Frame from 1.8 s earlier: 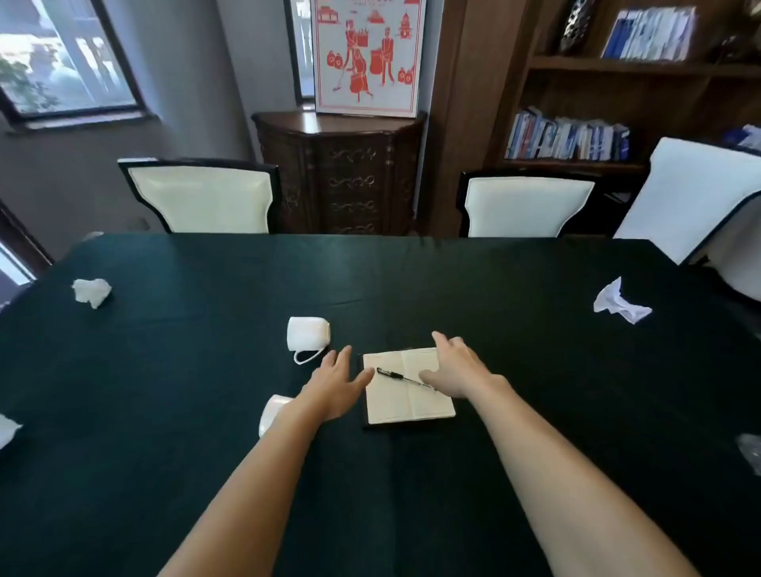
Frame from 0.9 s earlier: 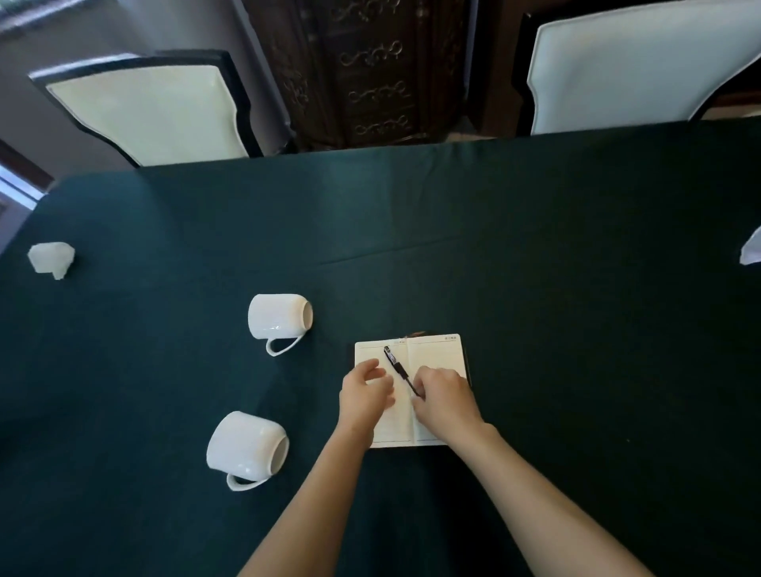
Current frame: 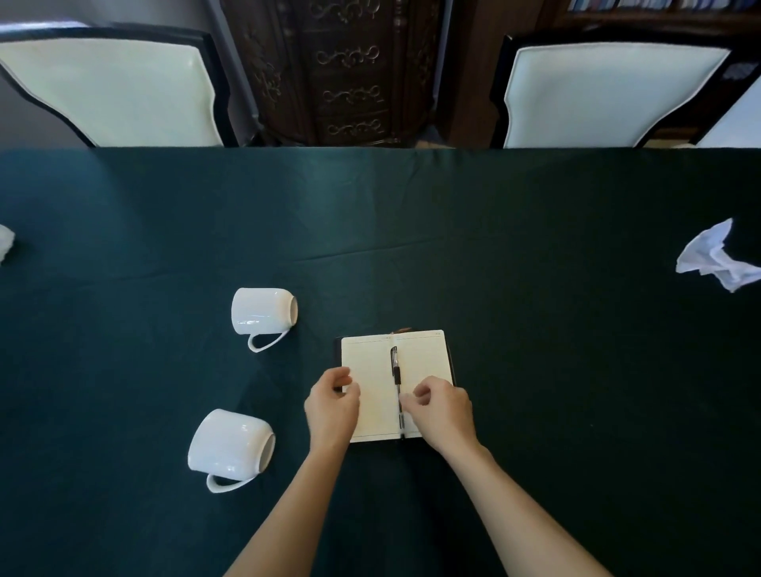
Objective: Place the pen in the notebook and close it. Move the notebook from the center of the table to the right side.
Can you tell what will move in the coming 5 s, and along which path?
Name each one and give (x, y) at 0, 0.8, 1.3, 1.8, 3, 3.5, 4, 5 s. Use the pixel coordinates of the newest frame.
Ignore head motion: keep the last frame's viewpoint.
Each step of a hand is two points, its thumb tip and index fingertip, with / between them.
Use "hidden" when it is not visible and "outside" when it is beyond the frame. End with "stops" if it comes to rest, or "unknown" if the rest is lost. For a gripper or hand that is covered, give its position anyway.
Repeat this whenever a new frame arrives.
brown notebook: (397, 385) (420, 389) (428, 380) (431, 379) outside hidden hidden hidden
left hand: (351, 386)/(348, 370) (403, 397)/(391, 388) (450, 425)/(446, 406) (391, 363)/(376, 342) outside unknown
right hand: (407, 392)/(416, 393) (448, 386)/(454, 385) (440, 403)/(443, 396) (460, 392)/(454, 381) outside unknown

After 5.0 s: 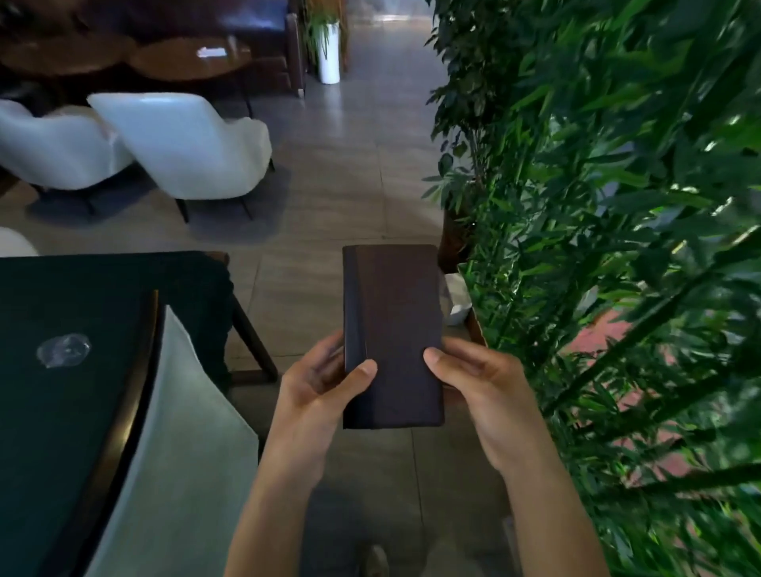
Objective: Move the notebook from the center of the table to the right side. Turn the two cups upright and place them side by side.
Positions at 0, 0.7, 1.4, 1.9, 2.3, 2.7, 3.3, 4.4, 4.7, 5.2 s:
brown notebook: (392, 335) (419, 183) (248, 141) (112, 154) (89, 207) (112, 254) (125, 260) (109, 232) hidden hidden
left hand: (369, 369)/(367, 333) (408, 202)/(402, 184) (245, 163)/(235, 156) (123, 186)/(106, 183) (107, 233)/(98, 238) (134, 276)/(130, 293) (145, 281)/(140, 292) (8, 365)/outside (35, 534)/outside outside
right hand: (431, 354)/(419, 341) (442, 193)/(436, 192) (276, 153)/(268, 148) (154, 170)/(141, 168) (124, 220)/(121, 227) (138, 261)/(139, 269) (149, 266)/(153, 268) outside outside outside

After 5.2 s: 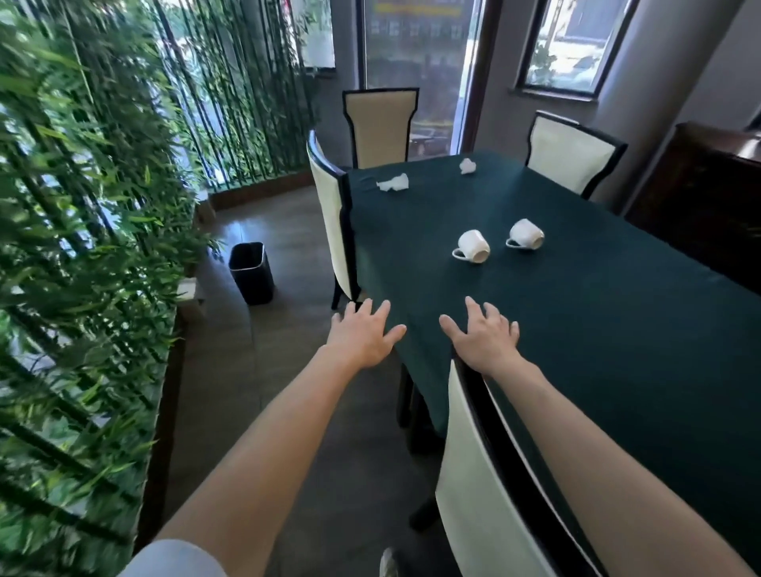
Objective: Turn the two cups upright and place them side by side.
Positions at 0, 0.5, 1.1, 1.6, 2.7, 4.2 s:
white cup: (473, 246) (473, 246) (473, 246) (473, 246) (472, 229) (458, 235)
left hand: (402, 326)/(384, 300) (418, 279)/(404, 265) (388, 227)/(382, 224) (411, 215)/(409, 220) (461, 212)/(460, 221) (464, 215)/(459, 227)
right hand: (445, 316)/(472, 300) (437, 274)/(454, 278) (405, 231)/(424, 238) (423, 227)/(443, 229) (458, 230)/(485, 229) (470, 247)/(482, 235)

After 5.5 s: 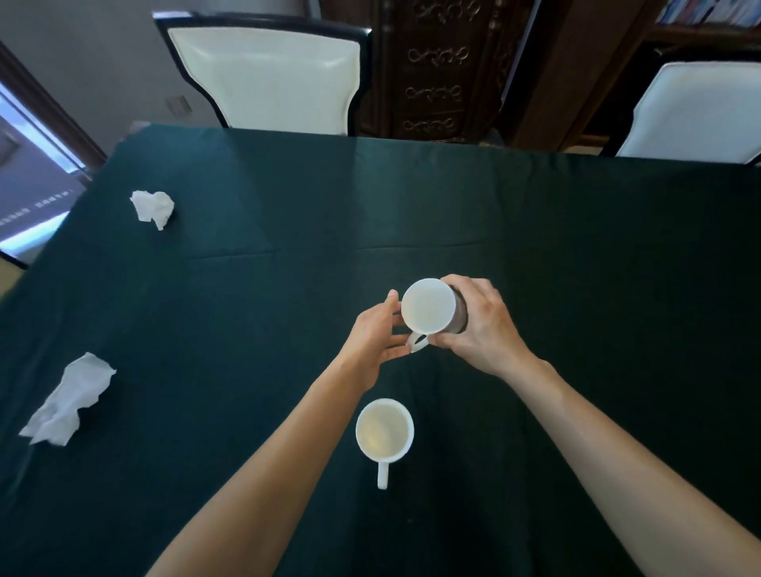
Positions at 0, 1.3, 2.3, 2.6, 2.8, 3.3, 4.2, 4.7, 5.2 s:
white cup: (384, 431) (384, 431) (384, 431) (384, 431) (385, 435) (385, 432) outside outside hidden
white cup: (434, 308) (450, 445) (455, 445) (455, 445) (456, 444) (453, 436) outside hidden hidden
left hand: (394, 293)/(416, 310) (450, 503)/(455, 460) (368, 490)/(380, 479) (365, 486)/(373, 477) (385, 477)/(393, 471) (386, 469)/(401, 480) outside unknown
right hand: (432, 343)/(441, 287) (436, 481)/(452, 418) (477, 471)/(494, 434) (465, 485)/(466, 478) (448, 478)/(443, 477) (443, 462)/(429, 475) outside unknown

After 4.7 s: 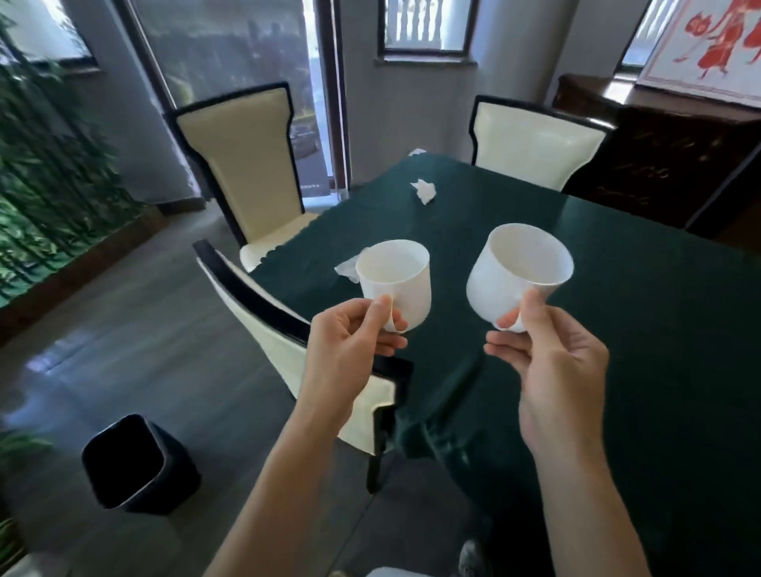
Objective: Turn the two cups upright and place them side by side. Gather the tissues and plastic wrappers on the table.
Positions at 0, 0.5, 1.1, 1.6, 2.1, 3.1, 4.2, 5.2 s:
white cup: (395, 283) (210, 253) (193, 150) (232, 155) (255, 164) (281, 237) (289, 242) (289, 242)
white cup: (518, 275) (335, 230) (281, 134) (301, 157) (300, 178) (312, 257) stops
crumpled white tissue: (348, 269) (348, 269) (348, 269) (348, 269) (348, 269) (348, 269) (362, 266) (382, 230)
left hand: (381, 296)/(400, 326) (194, 264)/(214, 289) (176, 156)/(195, 182) (217, 156)/(228, 174) (245, 164)/(247, 180) (274, 240)/(271, 252) (302, 196)/(299, 217) (377, 221)/(379, 219)
right hand: (532, 295)/(505, 329) (342, 240)/(310, 277) (281, 140)/(259, 163) (296, 158)/(276, 173) (293, 175)/(280, 185) (300, 259)/(298, 265) (360, 258)/(374, 251) (383, 213)/(383, 203)

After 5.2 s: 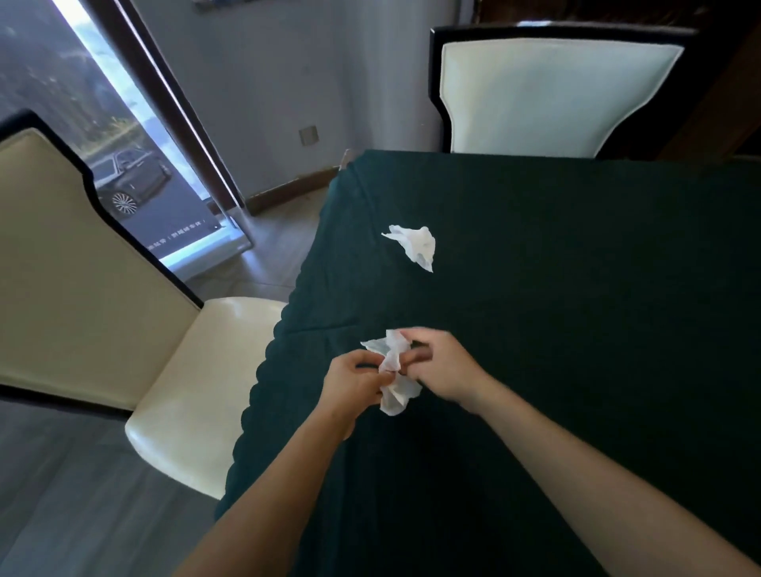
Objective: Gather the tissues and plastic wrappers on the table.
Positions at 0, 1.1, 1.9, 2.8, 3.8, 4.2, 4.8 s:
crumpled white tissue: (394, 371) (385, 349) hidden hidden hidden hidden hidden
small crumpled white tissue: (413, 245) (427, 335) hidden hidden hidden hidden hidden
left hand: (391, 381)/(391, 371) (377, 356)/(381, 346) unknown
right hand: (403, 371)/(388, 341) (437, 335)/(427, 306) unknown

